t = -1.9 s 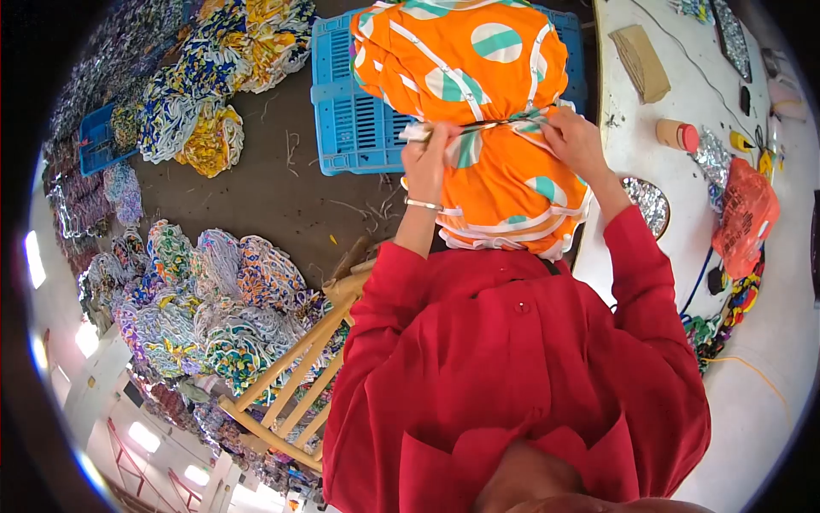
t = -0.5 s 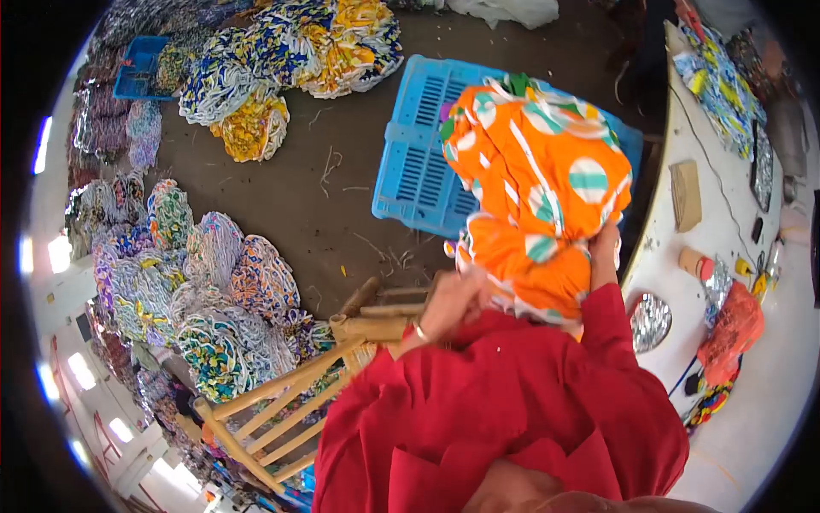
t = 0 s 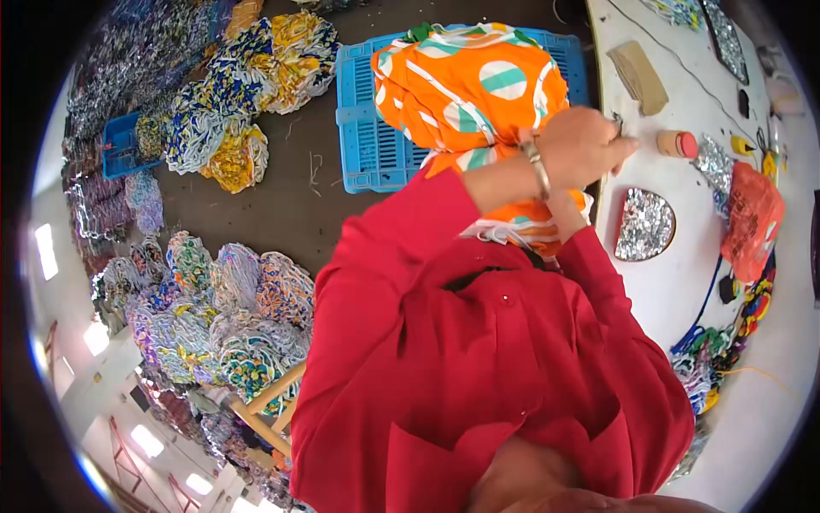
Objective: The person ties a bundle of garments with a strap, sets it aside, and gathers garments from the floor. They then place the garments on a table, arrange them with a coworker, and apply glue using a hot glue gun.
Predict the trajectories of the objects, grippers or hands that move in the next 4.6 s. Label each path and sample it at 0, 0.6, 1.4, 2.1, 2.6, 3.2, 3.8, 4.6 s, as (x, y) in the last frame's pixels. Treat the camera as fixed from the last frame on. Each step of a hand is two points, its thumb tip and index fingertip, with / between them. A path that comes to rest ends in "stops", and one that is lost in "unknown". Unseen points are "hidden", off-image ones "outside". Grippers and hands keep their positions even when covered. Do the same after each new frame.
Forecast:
orange polka-dot garment bundle: (484, 128) (485, 120) (474, 124) (472, 121) (479, 125) (495, 136) (427, 140) (199, 219)
dark fabric tie strap: (493, 145) (536, 132) (536, 130) (534, 136) (537, 136) (508, 141) (449, 117) (187, 204)
left hand: (628, 157)/(604, 151) (531, 137)/(530, 136) (529, 133)/(527, 139) (533, 131)/(530, 124) (526, 126)/(521, 129) (457, 154)/(446, 163) (371, 167)/(390, 157) (202, 238)/(206, 226)
right hand: (518, 139)/(520, 151) (545, 127)/(540, 149) (547, 123)/(543, 118) (532, 127)/(530, 129) (541, 122)/(539, 119) (563, 139)/(562, 137) (512, 122)/(503, 124) (194, 196)/(202, 196)

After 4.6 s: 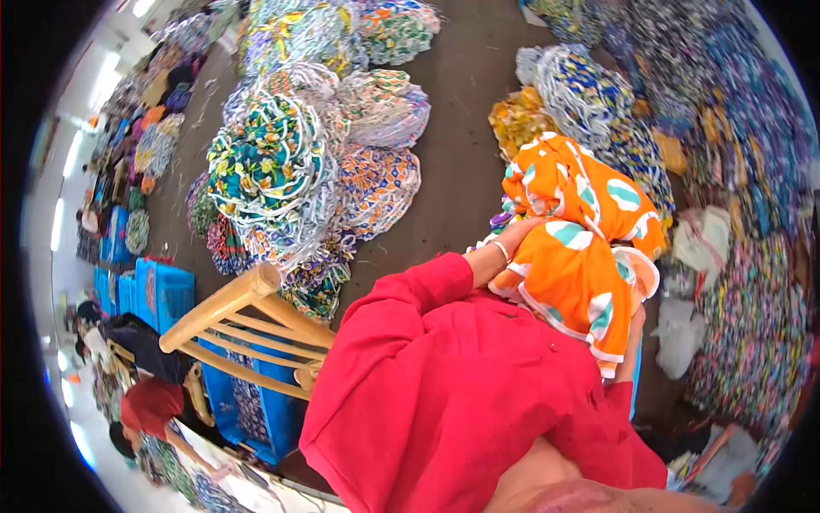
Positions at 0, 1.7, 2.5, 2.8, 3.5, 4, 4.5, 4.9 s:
left hand: (543, 219)/(554, 224) (361, 97)/(358, 100) (411, 18)/(409, 23) (423, 84)/(428, 90) (445, 150)/(447, 152) (388, 18)/(381, 20) outside outside
right hand: (625, 295)/(614, 289) outside/(425, 2) outside outside unknown

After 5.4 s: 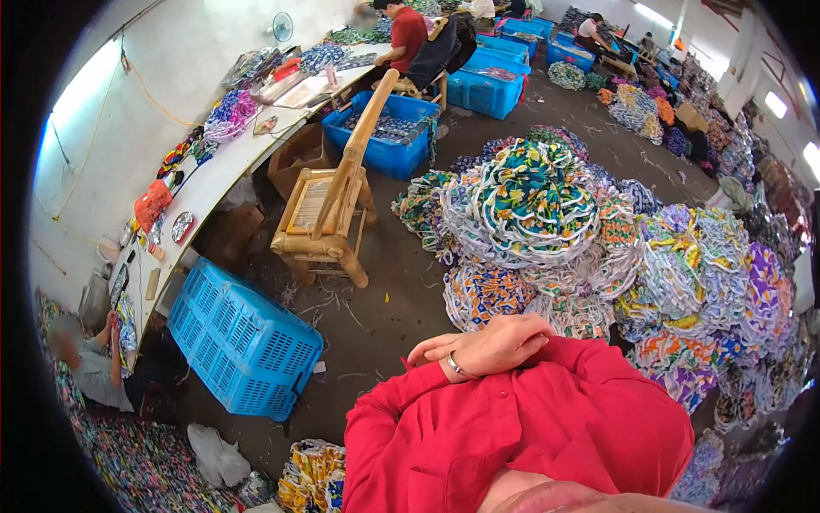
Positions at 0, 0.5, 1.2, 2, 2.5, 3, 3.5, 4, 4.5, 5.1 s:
left hand: (542, 341)/(548, 334) (551, 347)/(555, 341) (552, 351)/(556, 345) (536, 354)/(540, 348) (581, 355)/(585, 354) (658, 405)/(656, 408) (684, 461)/(681, 462) (679, 506)/(676, 506) outside (708, 441)/(705, 439)
right hand: (427, 359)/(410, 362) (435, 355)/(417, 354) (436, 361)/(418, 361) (421, 367)/(406, 370) (503, 358)/(494, 358) (658, 427)/(650, 426) (683, 491)/(680, 487) outside outside (672, 504)/(670, 502)

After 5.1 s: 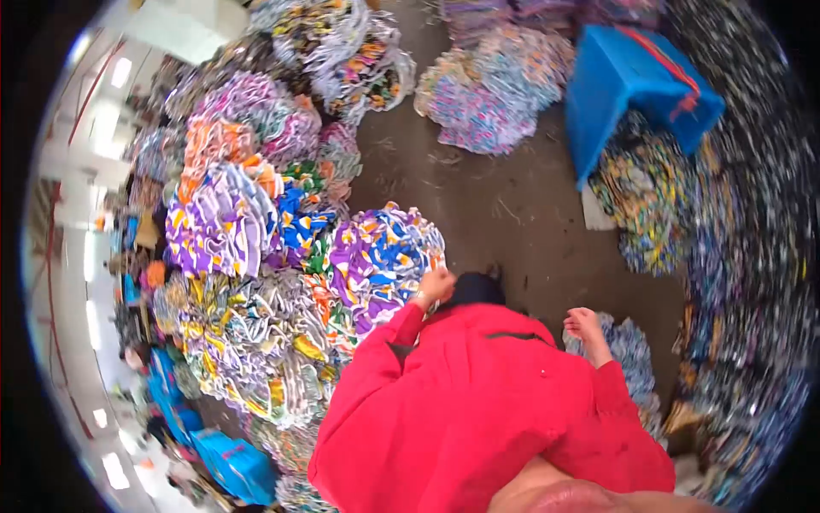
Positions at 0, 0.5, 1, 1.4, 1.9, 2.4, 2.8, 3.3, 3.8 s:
left hand: (450, 278)/(448, 286) (377, 209)/(377, 215) (329, 106)/(334, 108) (310, 54)/(314, 55) (310, 21)/(312, 23) (305, 18)/(302, 19) (302, 17)/(298, 17) (310, 11)/(309, 14) outside
right hand: (569, 311)/(565, 313) (419, 157)/(422, 161) (391, 99)/(394, 104) (353, 44)/(357, 48) (352, 16)/(356, 19) outside outside outside outside

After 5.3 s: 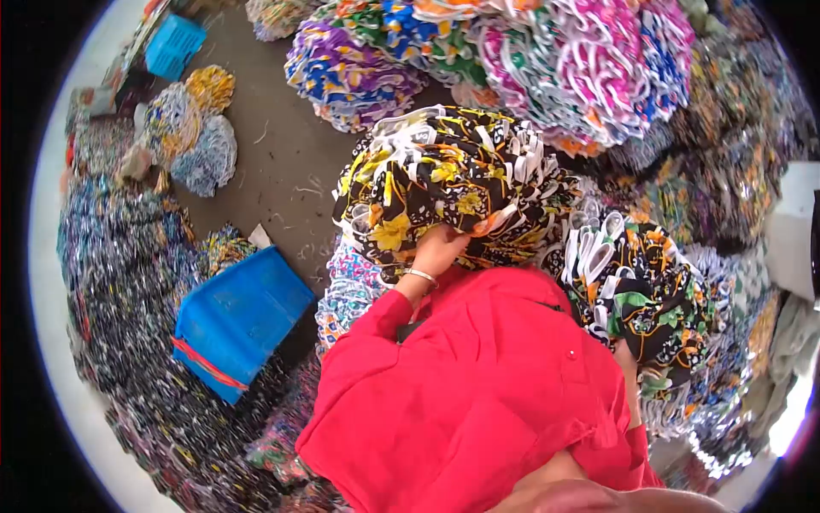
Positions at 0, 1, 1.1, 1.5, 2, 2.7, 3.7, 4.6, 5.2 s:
black and yellow floral garment bundle: (446, 192) (300, 239) (295, 238) (262, 220) (224, 195) (181, 128) (159, 80) (151, 99) (148, 97)
black and green floral garment bundle: (634, 298) (547, 136) (531, 122) (420, 62) (255, 40) (237, 14) (221, 1) (193, 15) (184, 7)
left hand: (465, 239)/(457, 239) (296, 210)/(299, 220) (285, 209)/(286, 218) (230, 201)/(232, 207) (204, 170)/(209, 173) (160, 97)/(160, 99) (145, 51)/(145, 54) (121, 104)/(122, 106) (154, 43)/(156, 45)
right hand: (594, 351)/(607, 339) (537, 168)/(545, 172) (507, 144)/(519, 149) (392, 100)/(402, 89) (223, 55)/(230, 52) (208, 23)/(215, 20) (201, 4)/(207, 2) (176, 20)/(181, 17) (168, 10)/(172, 9)

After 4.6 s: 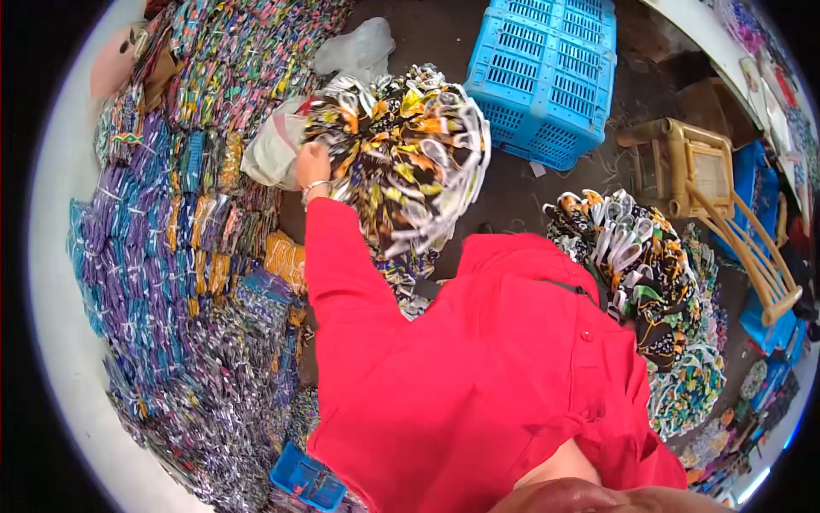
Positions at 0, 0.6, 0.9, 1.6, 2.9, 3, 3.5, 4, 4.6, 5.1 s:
black and yellow floral garment bundle: (400, 156) (402, 117) (402, 117) (402, 117) (402, 117) (402, 117) (402, 117) hidden hidden hidden
black and green floral garment bundle: (621, 272) (673, 231) (697, 216) (695, 39) (618, 37) (618, 36) (604, 45) (593, 43) (676, 24) hidden
left hand: (323, 148)/(320, 149) (565, 188)/(555, 191) (683, 181)/(676, 166) outside (612, 40)/(601, 29) (613, 38)/(603, 28) (604, 41)/(594, 37) (595, 45)/(582, 42) (663, 7)/(656, 2) unknown
right hand: (605, 323)/(612, 325) (665, 274)/(664, 267) (676, 264)/(676, 253) (715, 94)/(710, 76) (681, 138)/(680, 140) (680, 142)/(680, 144) (650, 67)/(649, 68) (604, 41)/(601, 44) (689, 36)/(681, 33) unknown

